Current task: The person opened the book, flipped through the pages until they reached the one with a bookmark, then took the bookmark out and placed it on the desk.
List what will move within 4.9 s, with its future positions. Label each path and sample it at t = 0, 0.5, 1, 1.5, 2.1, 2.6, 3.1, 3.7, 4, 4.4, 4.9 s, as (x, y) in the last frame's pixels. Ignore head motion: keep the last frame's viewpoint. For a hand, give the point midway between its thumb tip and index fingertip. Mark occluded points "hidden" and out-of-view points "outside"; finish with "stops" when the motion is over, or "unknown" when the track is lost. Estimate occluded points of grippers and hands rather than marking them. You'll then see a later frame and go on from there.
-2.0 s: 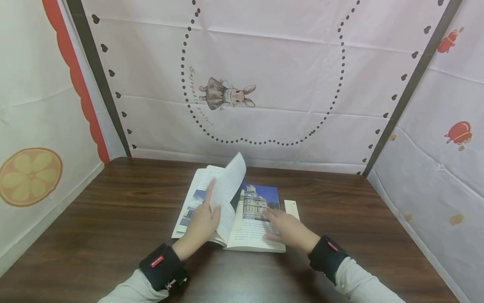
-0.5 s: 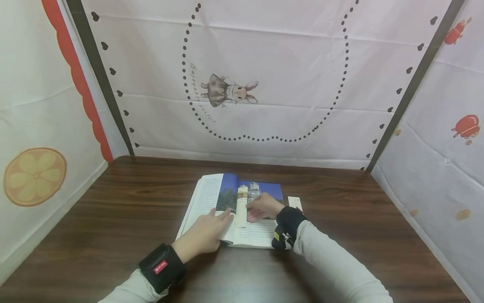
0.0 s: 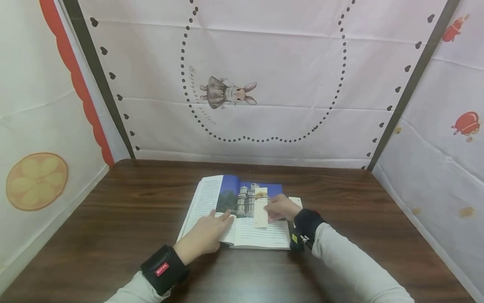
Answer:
cream bookmark with brown picture: (261, 207) (311, 215) (314, 218) (314, 219) (311, 215) stops
left hand: (216, 227) (216, 226) (217, 226) (217, 226) (224, 232) (228, 236) (232, 233) (225, 218) (220, 206) (201, 199) unknown
right hand: (256, 210) (303, 217) (307, 220) (301, 215) (257, 233) (264, 224) (252, 211) (262, 204) (265, 224) (264, 229) unknown

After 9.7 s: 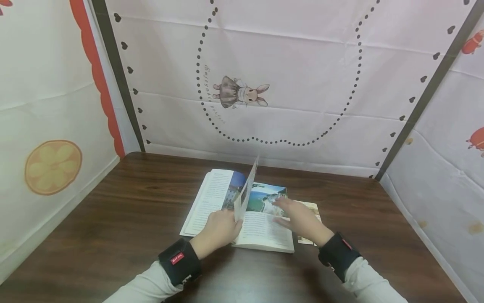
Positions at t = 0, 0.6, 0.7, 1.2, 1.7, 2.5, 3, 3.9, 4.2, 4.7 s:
left hand: (229, 218) (214, 191) (218, 195) (226, 223) (229, 225) (237, 230) (228, 219) (228, 223) (227, 222) (237, 234)
right hand: (263, 210) (267, 232) (266, 232) (267, 229) (270, 226) (260, 204) (263, 226) (262, 231) (261, 232) (263, 219)

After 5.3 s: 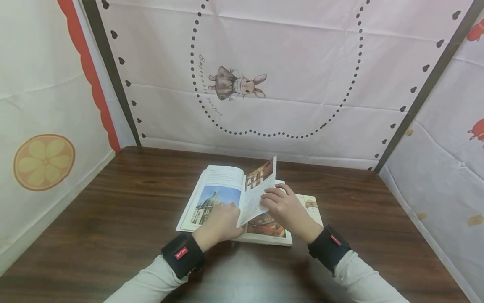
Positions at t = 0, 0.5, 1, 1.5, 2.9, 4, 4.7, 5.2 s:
cream bookmark with small drawing: hidden (244, 214) (244, 214) (244, 214) (297, 211) stops
left hand: (230, 222) (227, 203) (199, 193) (223, 220) (219, 221) (219, 222) (229, 227) (232, 222)
right hand: (254, 202) (261, 223) (262, 226) (260, 229) (291, 212) (260, 222) (265, 218) (255, 198)

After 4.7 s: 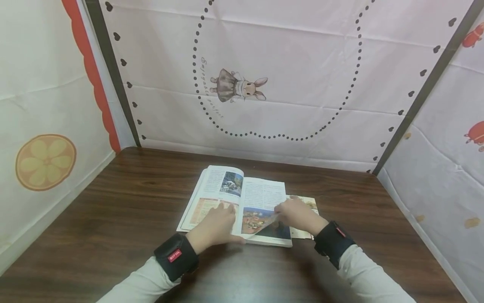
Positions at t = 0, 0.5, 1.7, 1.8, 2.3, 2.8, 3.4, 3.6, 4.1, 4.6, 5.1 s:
left hand: (230, 227) (233, 222) (229, 221) (230, 220) (233, 223) (237, 229) (232, 212) (225, 211) (205, 197) (222, 223) (225, 227)
right hand: (265, 219) (256, 199) (267, 229) (267, 229) (271, 223) (261, 204) (261, 227) (262, 230) stops

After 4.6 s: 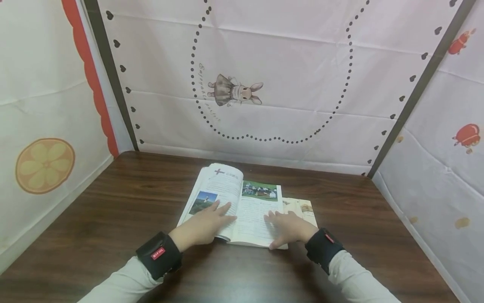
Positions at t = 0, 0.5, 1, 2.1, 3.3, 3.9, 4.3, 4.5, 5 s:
left hand: (217, 222) (221, 225) (229, 231) (208, 200) (220, 219) (231, 230) (230, 225) (228, 221) (207, 199)
right hand: (257, 230) (258, 230) (259, 215) (258, 221) (259, 228) (263, 212) (258, 201) (260, 197) (256, 229)

